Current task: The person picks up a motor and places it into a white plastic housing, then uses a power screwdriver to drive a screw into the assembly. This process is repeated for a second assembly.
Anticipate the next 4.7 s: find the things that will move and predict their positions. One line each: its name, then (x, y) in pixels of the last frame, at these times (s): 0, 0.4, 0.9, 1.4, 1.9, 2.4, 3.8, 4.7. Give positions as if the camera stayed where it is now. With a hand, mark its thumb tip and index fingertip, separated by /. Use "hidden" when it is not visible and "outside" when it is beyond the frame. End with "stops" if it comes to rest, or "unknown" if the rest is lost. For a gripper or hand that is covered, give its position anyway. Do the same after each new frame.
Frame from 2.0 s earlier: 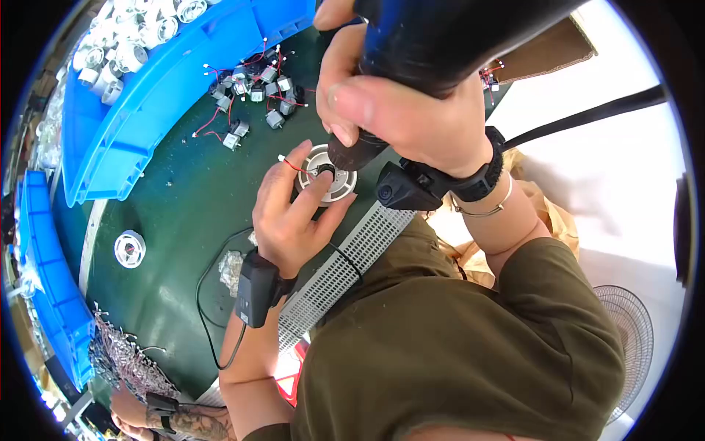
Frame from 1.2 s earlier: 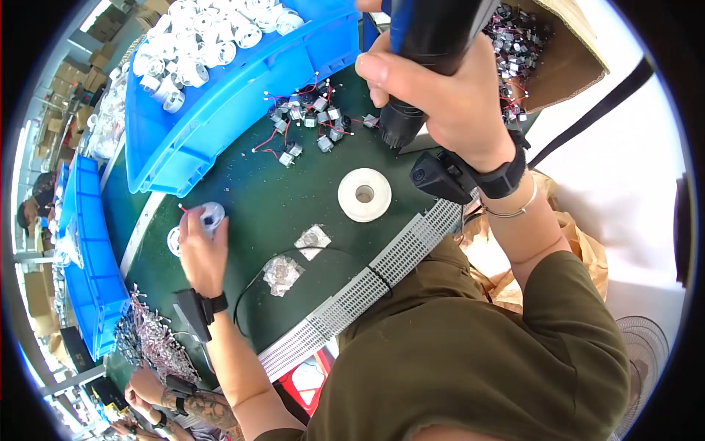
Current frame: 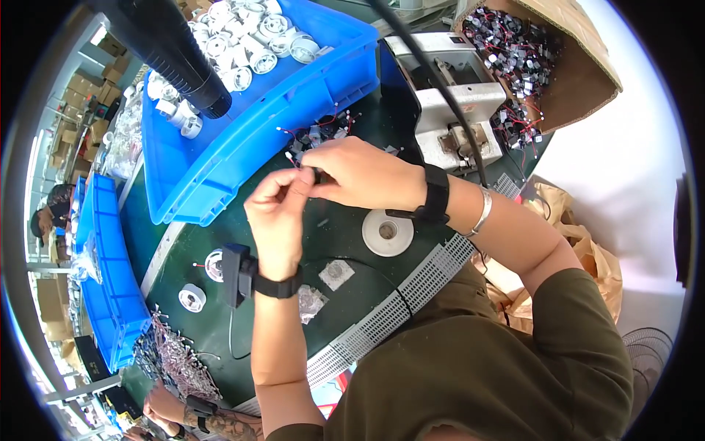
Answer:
black power screwdriver: (171, 53) (171, 53) (171, 53) (171, 53) (171, 53) (171, 53) (241, 39) (522, 108)
white round plastic housing: hidden hidden hidden (209, 119) (179, 134) (379, 227) (395, 227) (379, 233)
small motor with red and black wires: (317, 175) (343, 170) (374, 177) (400, 192) (398, 196) (402, 193) (394, 227) (375, 233)
left hand: (309, 174)/(307, 171) (151, 132)/(154, 128) (211, 125)/(211, 109) (215, 134)/(211, 108) (177, 125)/(178, 116) (372, 215)/(361, 194) (402, 254)/(408, 234) (381, 256)/(380, 232)
right hand: (312, 196)/(316, 176) (348, 162)/(340, 152) (380, 187)/(372, 171) (405, 206)/(397, 186) (403, 212)/(399, 192) (414, 210)/(404, 177) (182, 74)/(203, 4) (501, 102)/(514, 59)

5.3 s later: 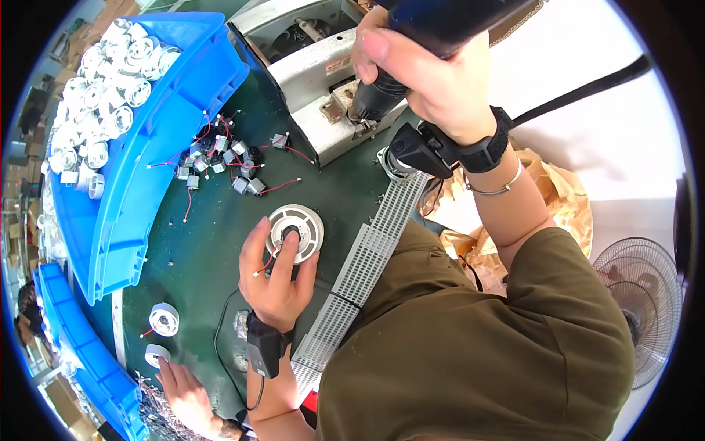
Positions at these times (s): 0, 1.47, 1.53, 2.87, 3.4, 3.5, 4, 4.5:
black power screwdriver: (416, 46) (412, 58) (413, 58) (331, 64) (289, 37) (267, 33) (121, 80) (121, 80)
white round plastic housing: (294, 233) (299, 229) (299, 230) (296, 236) (169, 316) (156, 325) stops
left hand: (307, 253)/(293, 234) (316, 245)/(300, 231) (316, 245)/(300, 231) (311, 246)/(292, 234) (166, 246)/(149, 242) (194, 203)/(179, 201) (219, 258)/(217, 255) (80, 152)/(67, 133)
right hand: (363, 46)/outside (238, 185)/(215, 124) (240, 188)/(216, 127) (231, 234)/(179, 165) (185, 130)/(178, 74) (175, 133)/(171, 80) (237, 260)/(208, 238) (269, 232)/(258, 218)

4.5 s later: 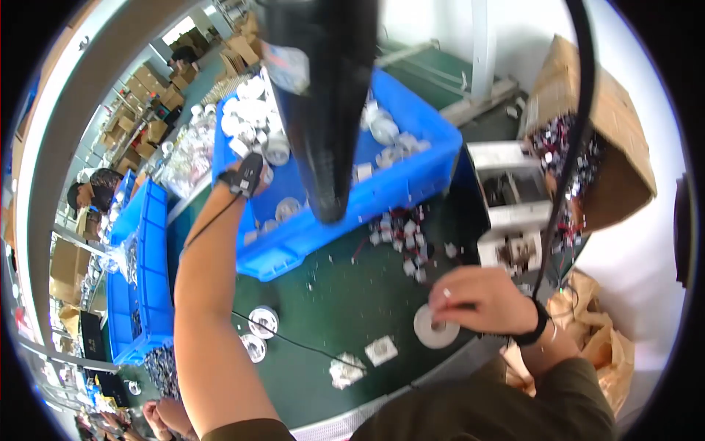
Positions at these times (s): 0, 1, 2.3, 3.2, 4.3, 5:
black power screwdriver: (319, 94) (319, 94) (319, 94) (549, 193) (571, 212) (584, 214)
white round plastic housing: hidden (417, 322) (431, 317) stops
small motor with red and black wires: (437, 313) (472, 291) (437, 322) (429, 317) stops
left hand: (268, 138)/(265, 113) (403, 334)/(421, 296) (439, 339)/(424, 303) (428, 336)/(434, 319) (425, 338)/(431, 321) unknown
right hand: (437, 316)/(437, 305) (472, 303)/(470, 277) (444, 325)/(439, 316) (552, 215)/(558, 169) (561, 237)/(575, 195) (572, 247)/(579, 211)

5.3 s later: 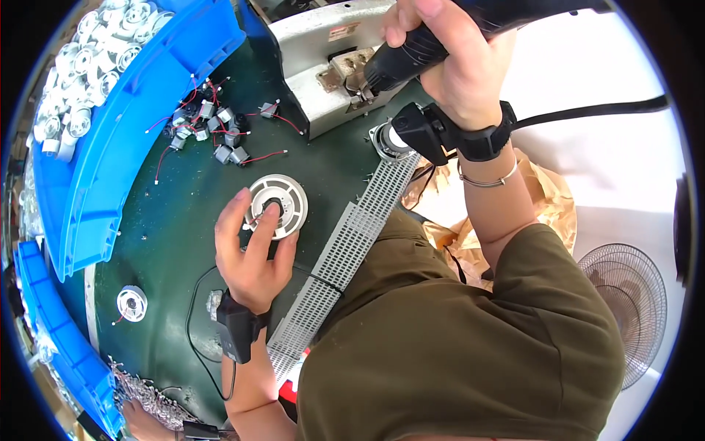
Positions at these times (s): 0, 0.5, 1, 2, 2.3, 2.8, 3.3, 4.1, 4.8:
black power screwdriver: (446, 35) (435, 38) (450, 76) (378, 14) (334, 54) (320, 65) (347, 7) (374, 26) (290, 4)
white round plastic housing: (275, 206) (275, 207) (276, 205) (281, 193) (292, 202) (292, 191) (286, 194) (284, 203) (118, 323)
small motor with red and black wires: (273, 206) (273, 207) (273, 204) (283, 191) (284, 192) (286, 192) (289, 193) (286, 200) hidden
left hand: (284, 231)/(273, 207) (283, 231)/(271, 207) (288, 227)/(275, 205) (300, 217)/(285, 192) (324, 212)/(306, 190) (326, 205)/(306, 186) (303, 219)/(286, 196) (305, 223)/(284, 202) (170, 173)/(140, 172)
right hand: (444, 3)/outside outside (368, 36)/(287, 12) (229, 140)/(218, 50) (340, 123)/outside (309, 106)/(287, 33) (218, 145)/(181, 48) (221, 192)/(184, 69) (197, 73)/outside

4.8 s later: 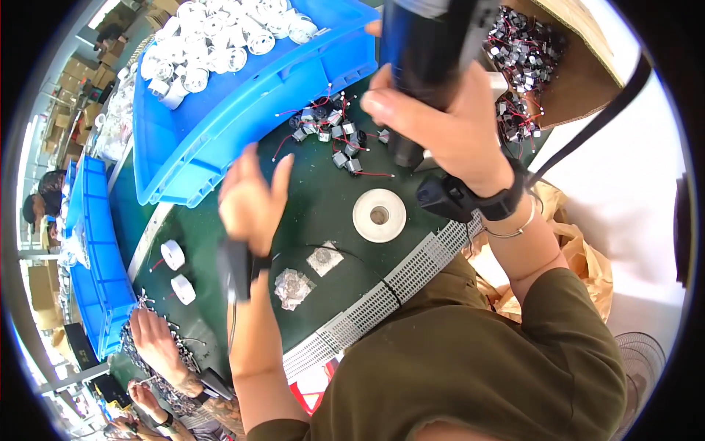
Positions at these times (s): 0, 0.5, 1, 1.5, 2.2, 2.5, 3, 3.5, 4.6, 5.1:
black power screwdriver: (427, 61) (186, 9) (186, 9) (186, 9) (186, 9) (186, 9) (281, 46) (511, 108) (506, 132) (475, 106)
white round plastic housing: hidden hidden (230, 64) (185, 88) (370, 214) (370, 213) (378, 213) (361, 222) (371, 216) (379, 215)
small motor with red and black wires: hidden hidden (356, 170) (397, 167) (381, 211) (372, 214) (377, 213) (361, 221) (370, 216) (377, 214)
left hand: (283, 159)/(253, 147) (318, 189)/(309, 183) (215, 64)/(213, 51) (170, 93)/(176, 79) (381, 235)/(363, 183) (383, 237)/(355, 186) (383, 236)/(376, 212) (365, 245)/(364, 219) (376, 238)/(371, 216) (383, 238)/(378, 216)
right hand: (373, 101)/(372, 35) (322, 194)/(309, 170) (370, 184)/(354, 161) (401, 184)/(392, 153) (387, 220)/(378, 201) (384, 224)/(369, 212) outside (511, 78)/(515, 35) (500, 134)/(459, 21) (380, 160)/(359, 99)

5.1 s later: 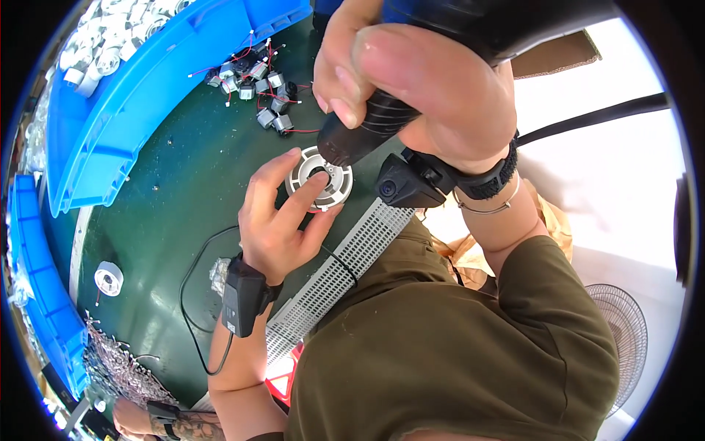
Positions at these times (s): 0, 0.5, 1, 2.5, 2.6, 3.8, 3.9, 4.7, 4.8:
black power screwdriver: (435, 50) (442, 48) (472, 43) hidden hidden hidden hidden hidden hidden
white round plastic housing: (321, 179) (321, 178) (194, 165) (111, 275) stops
small motor with red and black wires: hidden hidden hidden (286, 107) (296, 114) (327, 158) (327, 163) (320, 180) (315, 178)
left hand: (328, 205)/(320, 179) (328, 206)/(320, 178) (223, 184)/(187, 166) (129, 45)/(123, 31) (135, 61)/(131, 35) (346, 203)/(309, 139) (344, 205)/(308, 140) (312, 219)/(260, 175) (318, 209)/(307, 177)
right hand: (327, 86)/outside (291, 92)/(277, 25) unknown

